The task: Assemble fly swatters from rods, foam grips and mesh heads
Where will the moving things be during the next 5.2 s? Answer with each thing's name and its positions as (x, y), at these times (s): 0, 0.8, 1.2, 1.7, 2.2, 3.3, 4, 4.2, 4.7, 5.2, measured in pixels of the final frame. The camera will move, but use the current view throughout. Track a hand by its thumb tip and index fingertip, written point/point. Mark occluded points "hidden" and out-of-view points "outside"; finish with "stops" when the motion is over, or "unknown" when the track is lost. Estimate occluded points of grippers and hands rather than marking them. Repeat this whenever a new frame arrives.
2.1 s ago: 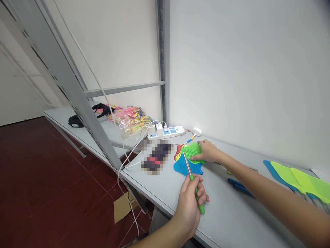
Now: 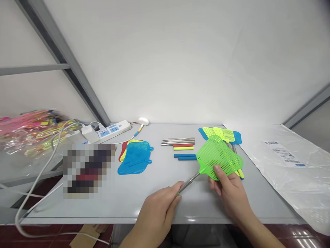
telescopic rod with green grip: (178, 192) (177, 193) (181, 204) (196, 212) (180, 218) (212, 186) (267, 205) (259, 207) (251, 207) (231, 200)
green mesh swatter head: (219, 158) (217, 163) (218, 170) (248, 190) (305, 168) outside outside outside hidden hidden
left hand: (178, 199)/(184, 184) (176, 199)/(183, 185) (175, 213)/(179, 215) (187, 218)/(187, 225) (159, 236)/outside (151, 223)/(138, 240) (178, 232)/outside (164, 234)/outside (152, 240)/outside (111, 225)/(109, 224)
right hand: (214, 166)/(215, 185) (208, 171)/(214, 189) (202, 182)/(211, 199) (208, 201)/(203, 209) (261, 173)/(251, 177) (293, 148)/(286, 157) (196, 220)/(189, 236) (229, 198)/(221, 217) (308, 182)/(298, 194) outside

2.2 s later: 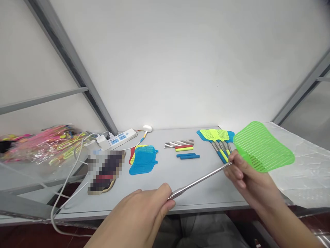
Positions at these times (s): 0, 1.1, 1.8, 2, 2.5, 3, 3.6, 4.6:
telescopic rod with green grip: (183, 190) (205, 169) (240, 174) (234, 175) (231, 178) (218, 176) (200, 172) (232, 166)
green mesh swatter head: (262, 147) (308, 123) outside (329, 117) hidden hidden (307, 145) hidden
left hand: (170, 203)/(161, 219) (163, 196)/(155, 211) (183, 202)/(179, 215) (173, 203)/(161, 218) (165, 205)/(158, 215) (135, 201)/(132, 204) (120, 197)/(120, 195) (184, 191)/(177, 207)
right hand: (235, 154)/(231, 159) (261, 137)/(259, 144) (194, 187)/(190, 201) (215, 173)/(211, 186) (269, 158)/(265, 168) (288, 152)/(292, 157) (274, 149)/(279, 153) (226, 163)/(222, 173)

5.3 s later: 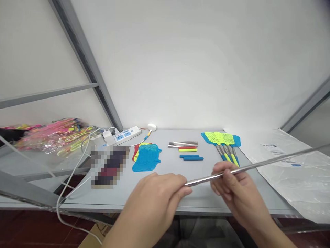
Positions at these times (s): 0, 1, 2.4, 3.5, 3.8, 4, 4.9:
telescopic rod with green grip: (240, 170) (191, 166) (172, 167) (237, 145) (239, 153) (235, 153) (231, 154)
green mesh swatter head: hidden (301, 138) (242, 152) (227, 109) (224, 134) (222, 135) (220, 136)
left hand: (187, 188)/(184, 197) (147, 182)/(143, 190) (149, 162)/(149, 170) (199, 169)/(199, 168) (182, 161)/(183, 162) (183, 163)/(185, 164) (185, 163)/(186, 165)
right hand: (223, 168)/(213, 169) (258, 146)/(251, 149) (242, 151)/(239, 149) (232, 151)/(235, 162) (240, 150)/(241, 152) (236, 149)/(237, 152) (230, 152)/(231, 151)

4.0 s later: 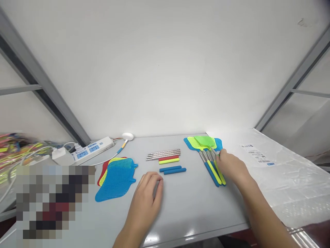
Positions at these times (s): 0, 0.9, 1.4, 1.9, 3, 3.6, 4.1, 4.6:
blue foam grip: (175, 171) (175, 171) (175, 171) (175, 171) (181, 175) (187, 162) (168, 150) (167, 150)
telescopic metal rod: hidden hidden hidden hidden hidden (219, 156) (209, 170) (203, 170)
left hand: (162, 183)/(164, 184) (164, 183)/(165, 186) (164, 183)/(166, 185) (166, 168)/(167, 172) (183, 180)/(176, 174) (189, 159)/(185, 155) (169, 149)/(158, 142) (164, 144)/(158, 142)
right hand: (219, 156)/(220, 159) (214, 160)/(214, 158) (224, 150)/(223, 153) (178, 159)/(181, 166) unknown

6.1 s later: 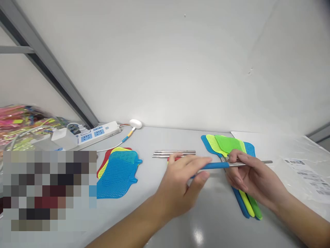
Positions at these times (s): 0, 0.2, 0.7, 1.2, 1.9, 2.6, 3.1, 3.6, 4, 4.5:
blue foam grip: (211, 166) (204, 170) (211, 179) (196, 174) (194, 177) (137, 222) outside outside (115, 228) (142, 239)
telescopic metal rod: (240, 164) (238, 167) (233, 163) (226, 167) (222, 177) (215, 208) (73, 215) (70, 205) (131, 196) (169, 208)
blue mesh swatter head: (115, 178) (115, 178) (115, 178) (115, 178) (115, 178) (115, 178) (113, 184) (118, 178) (166, 158) (208, 162)
left hand: (204, 171)/(212, 159) (166, 144)/(177, 137) (214, 185)/(209, 189) (186, 161)/(192, 156) (171, 163)/(197, 164) (203, 234)/(204, 225) (70, 238)/(94, 235) (70, 227)/(94, 221) (122, 223)/(138, 214) (152, 242)/(162, 217)
right hand: (238, 154)/(234, 163) (236, 158)/(230, 167) (244, 149)/(238, 157) (242, 158)/(243, 163) (233, 180)/(222, 178) (227, 206)/(218, 193) (106, 210)/(112, 178) (106, 194)/(100, 163) (153, 159)/(164, 169) (215, 166)/(208, 182)

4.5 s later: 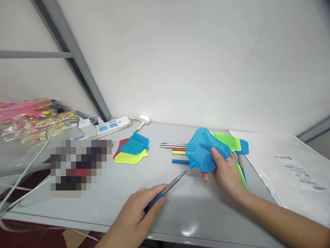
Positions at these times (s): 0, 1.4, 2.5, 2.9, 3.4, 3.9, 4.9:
blue foam grip: (154, 201) (154, 202) (177, 234) (174, 245) (179, 233) (141, 242) outside
telescopic metal rod: (174, 182) (171, 187) (196, 192) (205, 186) (208, 173) (204, 188) (204, 161)
blue mesh swatter head: (207, 150) (204, 158) (218, 158) (233, 137) (234, 124) (232, 134) (288, 106)
left hand: (162, 204)/(169, 188) (160, 203)/(168, 189) (197, 197)/(202, 217) (195, 203)/(190, 229) (197, 192)/(199, 216) (195, 195)/(193, 224) (143, 205)/(135, 218)
right hand: (212, 150)/(206, 162) (203, 163)/(205, 182) (201, 179)/(195, 186) (219, 156)/(212, 161) (217, 151)/(213, 157) (207, 170)/(203, 180) (251, 121)/(252, 125)

